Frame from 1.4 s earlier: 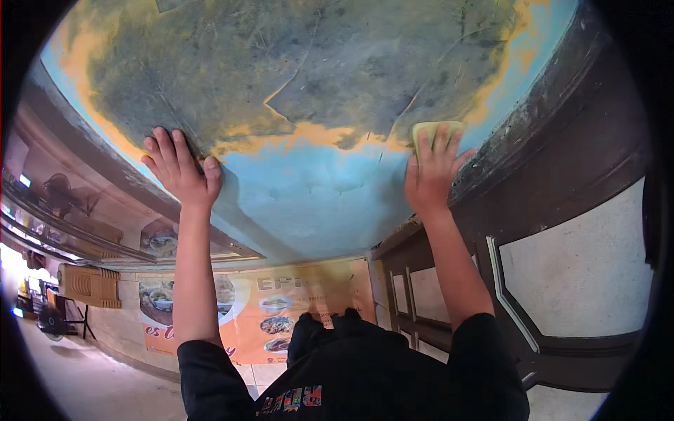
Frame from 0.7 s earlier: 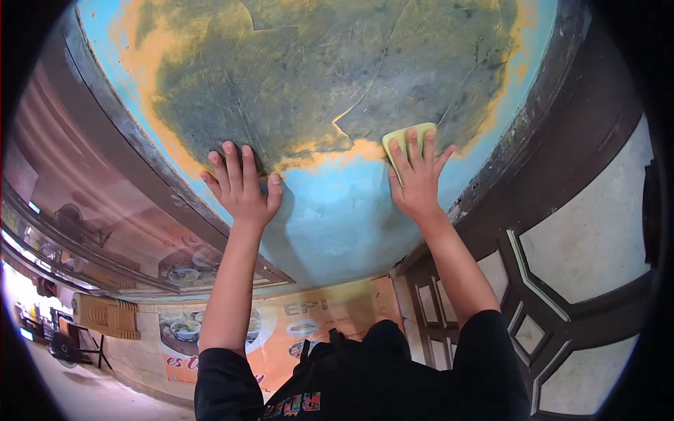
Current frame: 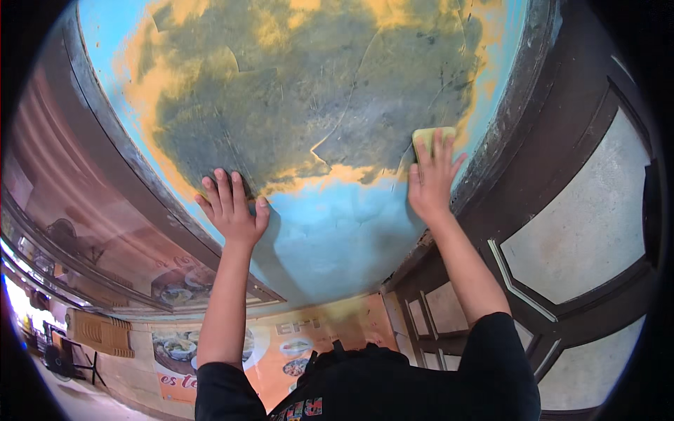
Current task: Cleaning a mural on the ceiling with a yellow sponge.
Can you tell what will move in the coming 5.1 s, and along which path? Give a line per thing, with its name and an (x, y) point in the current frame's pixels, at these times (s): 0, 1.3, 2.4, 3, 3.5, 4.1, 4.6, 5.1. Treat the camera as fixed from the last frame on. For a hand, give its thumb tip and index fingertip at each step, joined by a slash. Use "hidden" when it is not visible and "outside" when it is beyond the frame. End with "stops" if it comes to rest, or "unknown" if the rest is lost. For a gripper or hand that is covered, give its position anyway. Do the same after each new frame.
yellow sponge: (433, 145) (343, 187) (337, 178) (313, 193) (342, 185) (362, 187) (378, 184) (396, 181)
right hand: (407, 169)/(408, 143) (345, 205)/(330, 187) (334, 198)/(314, 183) (322, 203)/(297, 194) (343, 201)/(324, 185) (366, 201)/(357, 179) (371, 203)/(365, 180) (376, 199)/(378, 175)

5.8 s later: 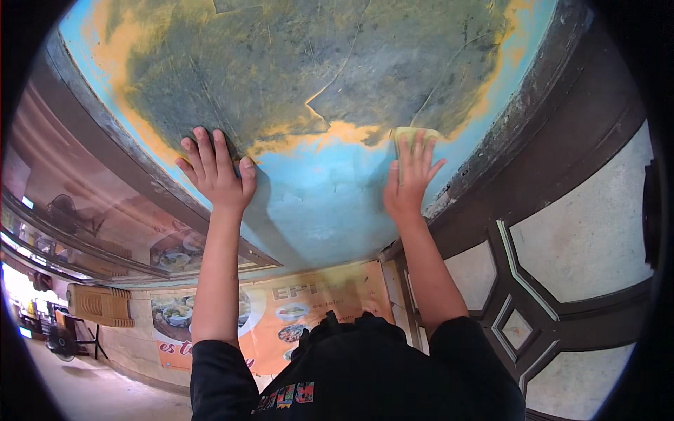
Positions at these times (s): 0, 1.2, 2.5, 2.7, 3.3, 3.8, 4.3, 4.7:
yellow sponge: (415, 145) (417, 137) (362, 141) (356, 143) (355, 145) (343, 145) (353, 136) (342, 142)
right hand: (394, 164)/(399, 137) (398, 156)/(403, 136) (368, 158)/(357, 135) (353, 169)/(338, 147) (355, 169)/(337, 145) (343, 172)/(324, 150) (347, 165)/(330, 140) (344, 168)/(323, 146)

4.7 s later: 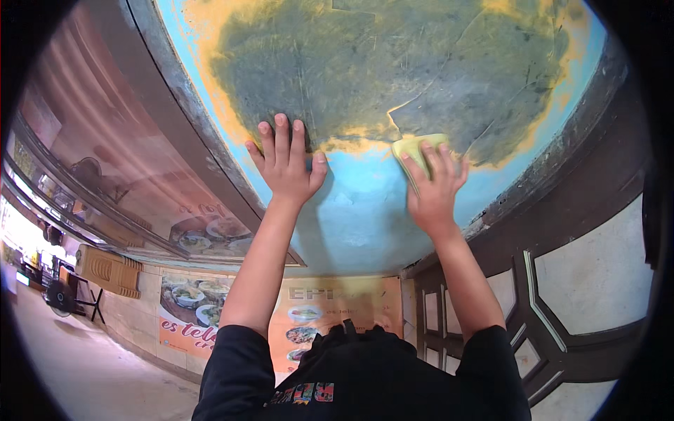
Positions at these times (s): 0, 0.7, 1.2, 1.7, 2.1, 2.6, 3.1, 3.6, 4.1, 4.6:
yellow sponge: (420, 156) (444, 148) (443, 153) (433, 154) (429, 157) (440, 154) (434, 156) (429, 156) (411, 160) (417, 158)
right hand: (416, 179)/(405, 156) (426, 173)/(423, 146) (423, 175)/(421, 149) (420, 176)/(416, 150) (415, 178)/(410, 153) (418, 177)/(415, 151) (414, 179)/(408, 154) (415, 177)/(409, 153) (404, 185)/(395, 161) (410, 180)/(405, 157)

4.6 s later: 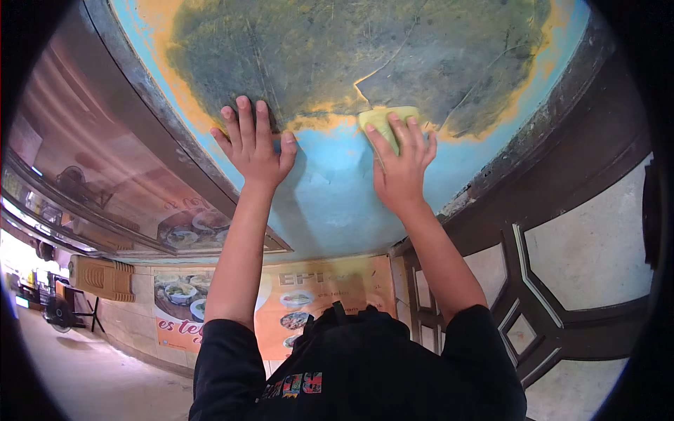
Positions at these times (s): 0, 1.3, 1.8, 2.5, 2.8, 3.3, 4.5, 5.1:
yellow sponge: (389, 128) (411, 126) (415, 127) (407, 126) (415, 126) (414, 130) (404, 120) (416, 118)
right hand: (384, 153)/(375, 127) (390, 151)/(385, 125) (395, 150)/(394, 124) (391, 152)/(380, 127) (396, 150)/(389, 125) (393, 154)/(389, 127) (393, 143)/(380, 117) (398, 141)/(386, 114)

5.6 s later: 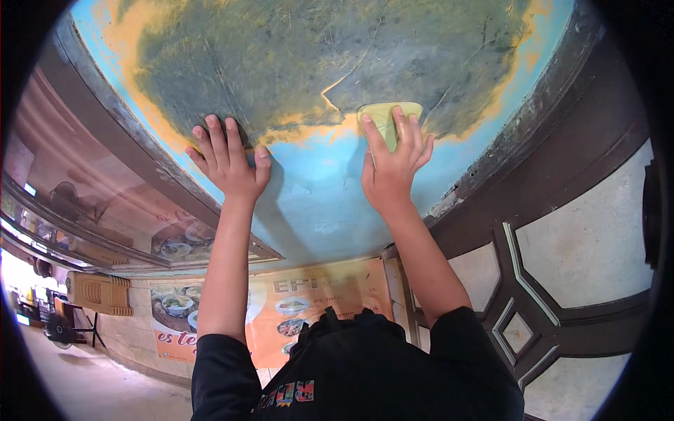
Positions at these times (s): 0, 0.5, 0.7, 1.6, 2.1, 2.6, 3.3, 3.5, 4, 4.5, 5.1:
yellow sponge: (389, 125) (385, 124) (378, 124) (384, 124) (372, 125) (373, 132) (376, 130) (374, 133) (377, 139) (400, 136) (441, 141)
right hand: (370, 151)/(357, 124) (370, 150)/(359, 121) (367, 153)/(350, 125) (371, 151)/(357, 123) (369, 152)/(349, 128) (366, 157)/(349, 130) (366, 156)/(351, 125) (364, 158)/(349, 127) (371, 165)/(356, 136) (389, 158)/(379, 131) (411, 164)/(411, 136)

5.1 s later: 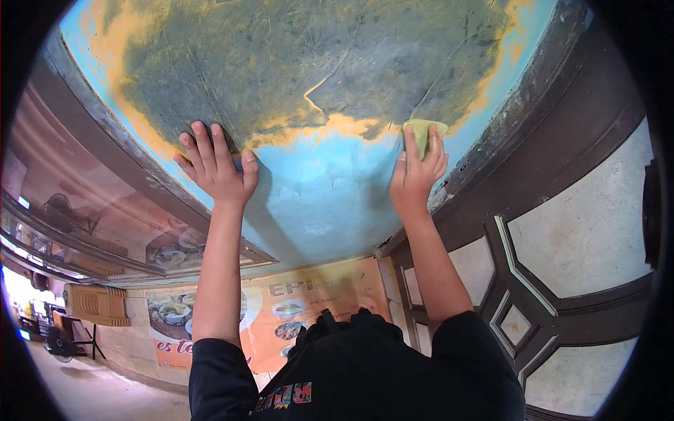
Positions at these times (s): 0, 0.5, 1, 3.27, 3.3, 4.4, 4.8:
yellow sponge: (423, 137) (432, 142) (418, 143) (433, 133) (433, 133) (443, 132) (456, 130)
right hand: (395, 162)/(393, 133) (402, 162)/(404, 135) (400, 164)/(400, 136) (406, 159)/(403, 131) (407, 158)/(404, 130) (430, 153)/(429, 124) (440, 150)/(441, 121)

